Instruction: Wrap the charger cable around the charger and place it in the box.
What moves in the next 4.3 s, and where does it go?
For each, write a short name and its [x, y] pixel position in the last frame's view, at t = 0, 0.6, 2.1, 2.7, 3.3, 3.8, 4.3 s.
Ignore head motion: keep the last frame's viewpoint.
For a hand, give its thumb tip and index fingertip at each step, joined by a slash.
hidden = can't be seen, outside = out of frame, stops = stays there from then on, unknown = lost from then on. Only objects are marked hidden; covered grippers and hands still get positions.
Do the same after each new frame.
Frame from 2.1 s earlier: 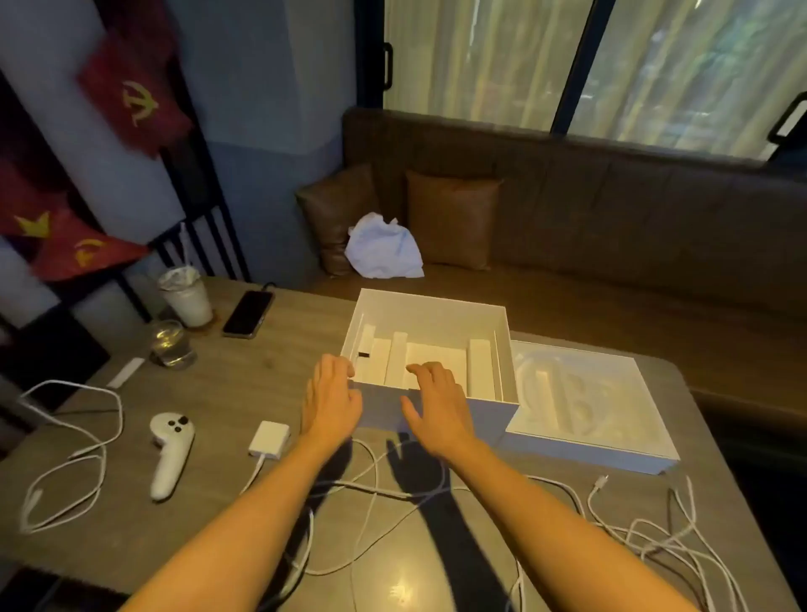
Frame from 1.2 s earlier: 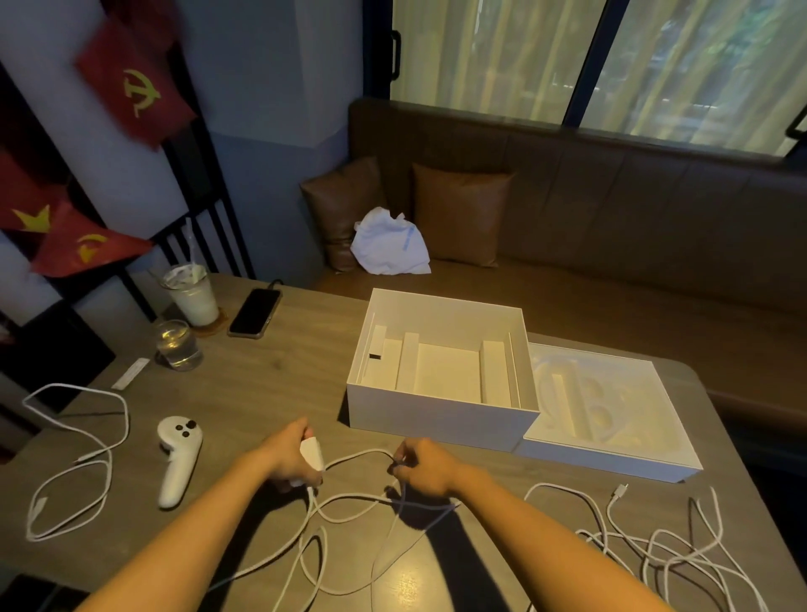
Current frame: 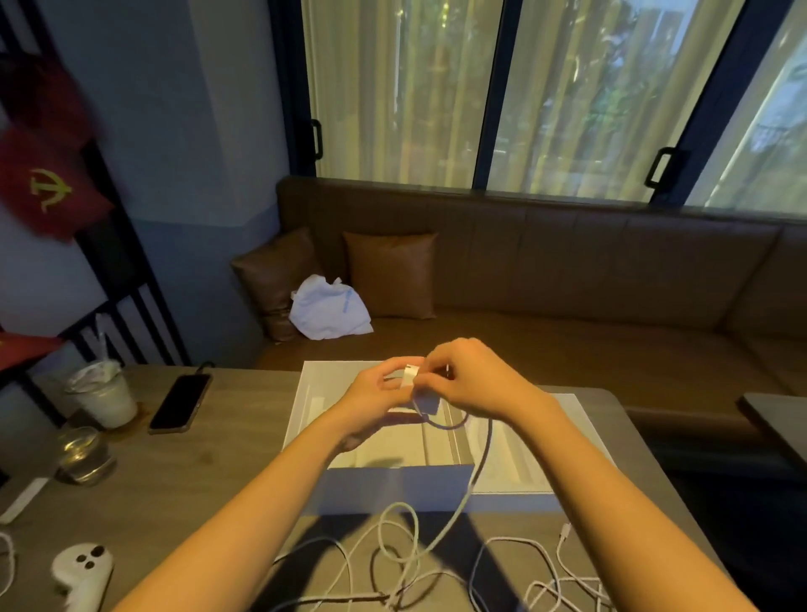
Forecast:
white charger with attached cable: [416, 382] [421, 352] [413, 331] [383, 328] [398, 296] [394, 326] [400, 284]
left hand: [429, 385]/[432, 365] [421, 349]/[431, 336] [413, 342]/[406, 324] [388, 338]/[382, 313] [396, 300]/[396, 284] [398, 337]/[401, 315] [401, 291]/[410, 282]
right hand: [413, 372]/[413, 378] [437, 341]/[429, 342] [423, 363]/[408, 366] [423, 345]/[417, 351] [414, 344]/[401, 357] [414, 322]/[411, 311] [402, 345]/[386, 327]

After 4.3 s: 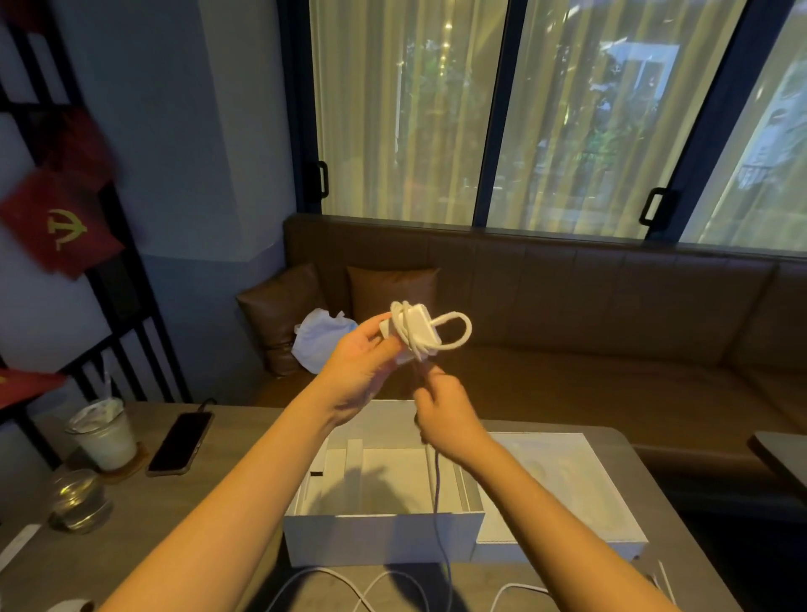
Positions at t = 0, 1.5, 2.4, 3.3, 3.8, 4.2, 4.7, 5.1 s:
white charger with attached cable: [412, 331] [399, 370] [399, 368] [395, 380] [399, 325] [389, 373] [394, 345] [393, 361]
left hand: [411, 335]/[419, 325] [391, 368]/[406, 341] [395, 372]/[397, 342] [391, 383]/[399, 359] [390, 329]/[393, 313] [385, 374]/[388, 347] [394, 356]/[412, 335] [388, 361]/[388, 336]
right hand: [411, 388]/[396, 370] [420, 316]/[413, 314] [428, 346]/[420, 339] [424, 341]/[421, 334] [398, 393]/[391, 406] [419, 360]/[413, 352] [404, 379]/[390, 384] [423, 392]/[411, 381]

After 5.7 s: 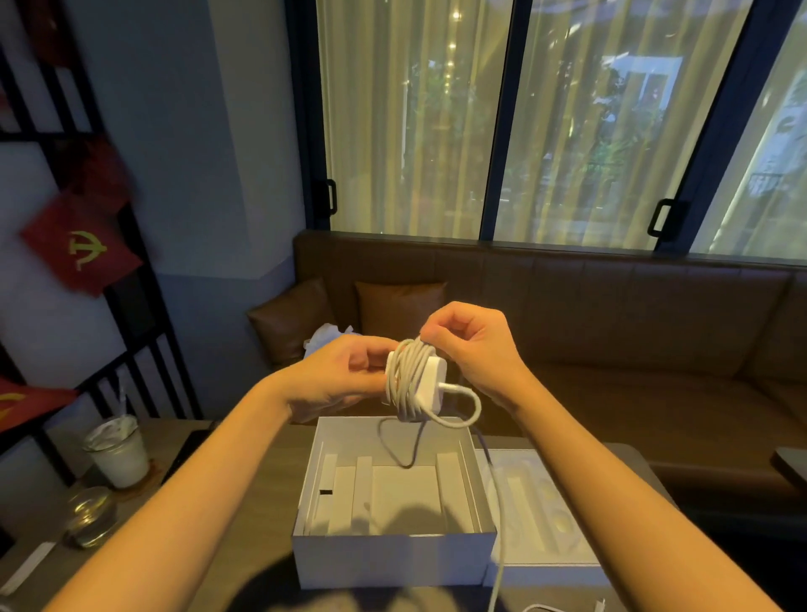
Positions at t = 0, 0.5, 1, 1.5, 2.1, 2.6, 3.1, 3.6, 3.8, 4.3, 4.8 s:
white charger with attached cable: [415, 380] [359, 321] [403, 397] [402, 326] [395, 369] [385, 327] [357, 365] [404, 363] [394, 328] [398, 382] [407, 381]
left hand: [405, 386]/[428, 359] [350, 329]/[344, 303] [400, 402]/[412, 375] [409, 342]/[417, 313] [386, 370]/[393, 348] [375, 336]/[377, 310] [351, 369]/[360, 346] [393, 367]/[407, 345] [383, 338]/[382, 318] [389, 384]/[397, 361] [401, 384]/[409, 362]
right hand: [419, 332]/[417, 334] [383, 413]/[374, 419] [437, 359]/[426, 361] [429, 353]/[410, 364] [429, 341]/[427, 334] [388, 386]/[377, 389] [367, 350]/[373, 348] [413, 379]/[402, 385] [408, 411]/[401, 419] [435, 367]/[425, 368] [428, 381]/[423, 379]

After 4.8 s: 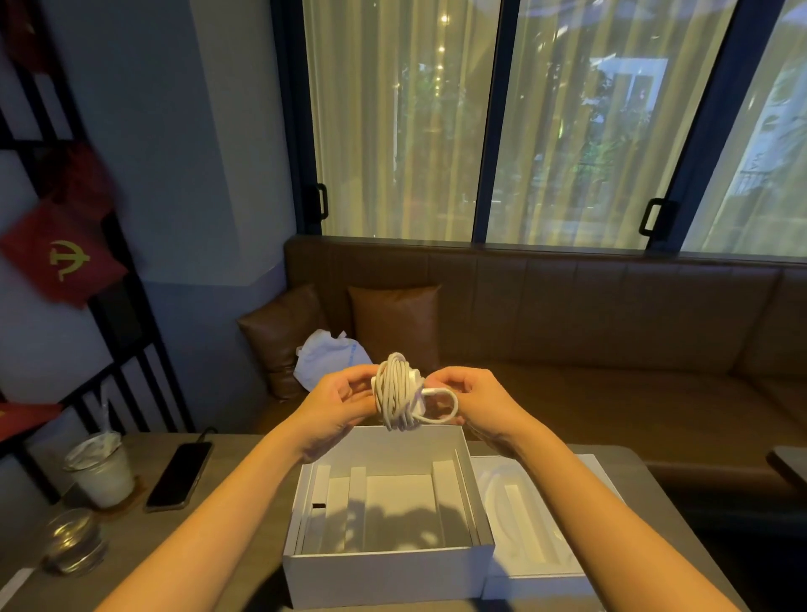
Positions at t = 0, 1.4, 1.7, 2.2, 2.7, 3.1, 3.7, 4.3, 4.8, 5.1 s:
white charger with attached cable: [398, 392] [390, 399] [396, 395] [401, 394] [400, 374] [395, 365] [399, 352] [390, 380] [395, 467] [402, 500]
left hand: [392, 396]/[400, 372] [385, 404]/[383, 378] [391, 401]/[385, 371] [396, 398]/[389, 367] [396, 378]/[393, 353] [391, 367]/[383, 339] [385, 357]/[375, 326] [388, 389]/[386, 366] [391, 482]/[381, 470] [389, 519]/[385, 503]
right hand: [420, 391]/[415, 389] [425, 393]/[413, 404] [426, 398]/[427, 395] [420, 397]/[426, 390] [436, 365]/[455, 347] [429, 360]/[427, 348] [434, 348]/[434, 361] [439, 367]/[437, 366] [433, 499]/[425, 493] [434, 526]/[433, 512]

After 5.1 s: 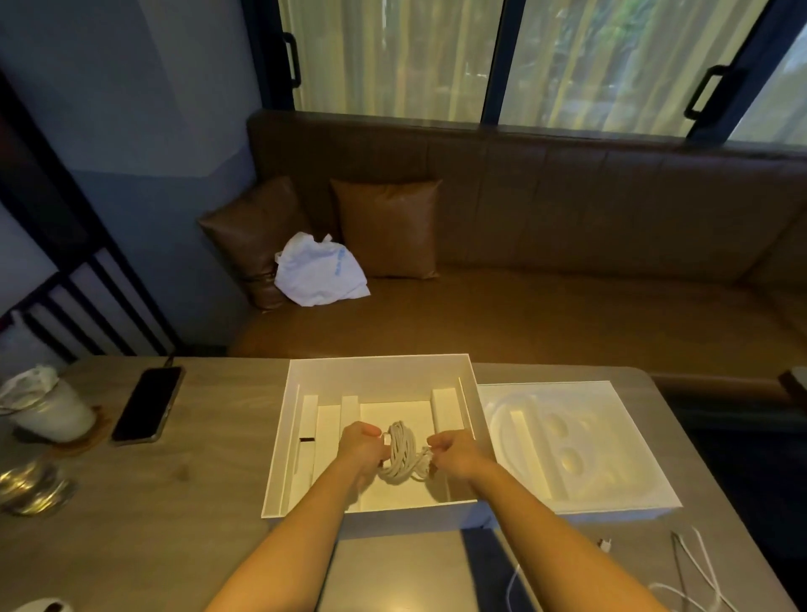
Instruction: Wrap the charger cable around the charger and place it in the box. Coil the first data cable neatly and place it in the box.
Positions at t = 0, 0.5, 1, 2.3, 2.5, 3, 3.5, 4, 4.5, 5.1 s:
white charger with attached cable: [402, 453] [407, 457] [440, 512] stops
white data cable: hidden hidden outside [749, 609] [773, 563] [758, 496] outside outside [778, 486] [701, 423]
left hand: [385, 454]/[381, 436] [392, 445]/[389, 433] [560, 467]/[573, 461] [708, 447]/[697, 430] [705, 433]/[696, 433] [622, 302]/[639, 307] [619, 260]/[593, 253] [662, 349]/[667, 365] [637, 275]/[640, 261] [583, 333]/[595, 319]
right hand: [435, 462]/[433, 444] [440, 455]/[435, 435] [564, 442]/[550, 433] [736, 422]/[716, 423] [755, 367]/[720, 370] [696, 348]/[648, 341] [686, 335]/[663, 300] [655, 331]/[683, 312] [577, 380]/[553, 382] [651, 395]/[625, 378]

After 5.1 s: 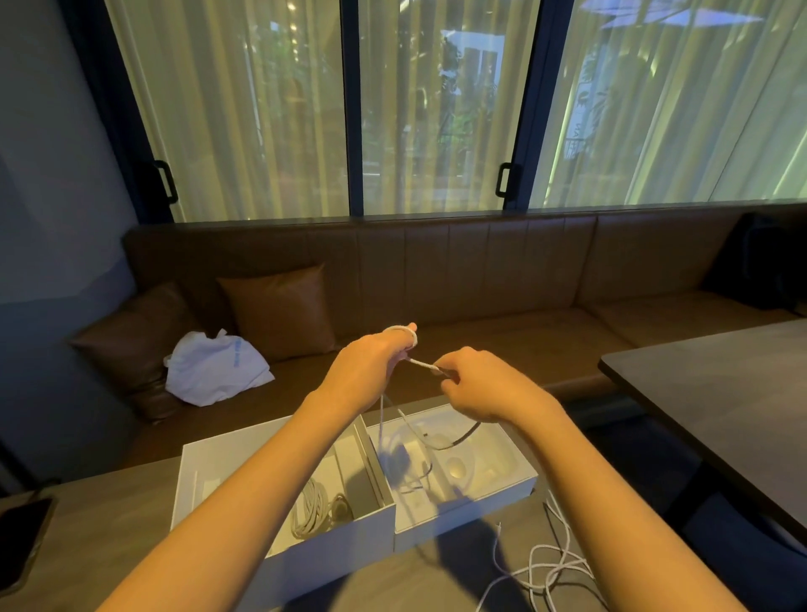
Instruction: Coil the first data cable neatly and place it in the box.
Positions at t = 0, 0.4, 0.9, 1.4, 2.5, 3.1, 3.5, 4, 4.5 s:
white data cable: [414, 366] [437, 378] [388, 268] [353, 307] [384, 317] [414, 370] [386, 299] [384, 364] [363, 322]
left hand: [400, 349]/[410, 339] [429, 395]/[441, 397] [382, 252]/[390, 240] [343, 283]/[344, 274] [380, 289]/[399, 298] [436, 355]/[428, 378] [366, 268]/[387, 263] [390, 345]/[398, 368] [355, 306]/[368, 295]
right hand: [444, 377]/[432, 373] [450, 330]/[453, 320] [414, 387]/[394, 360] [444, 370]/[431, 367] [412, 366]/[406, 366] [439, 350]/[447, 338] [418, 363]/[415, 308] [410, 354]/[402, 344] [375, 397]/[376, 346]

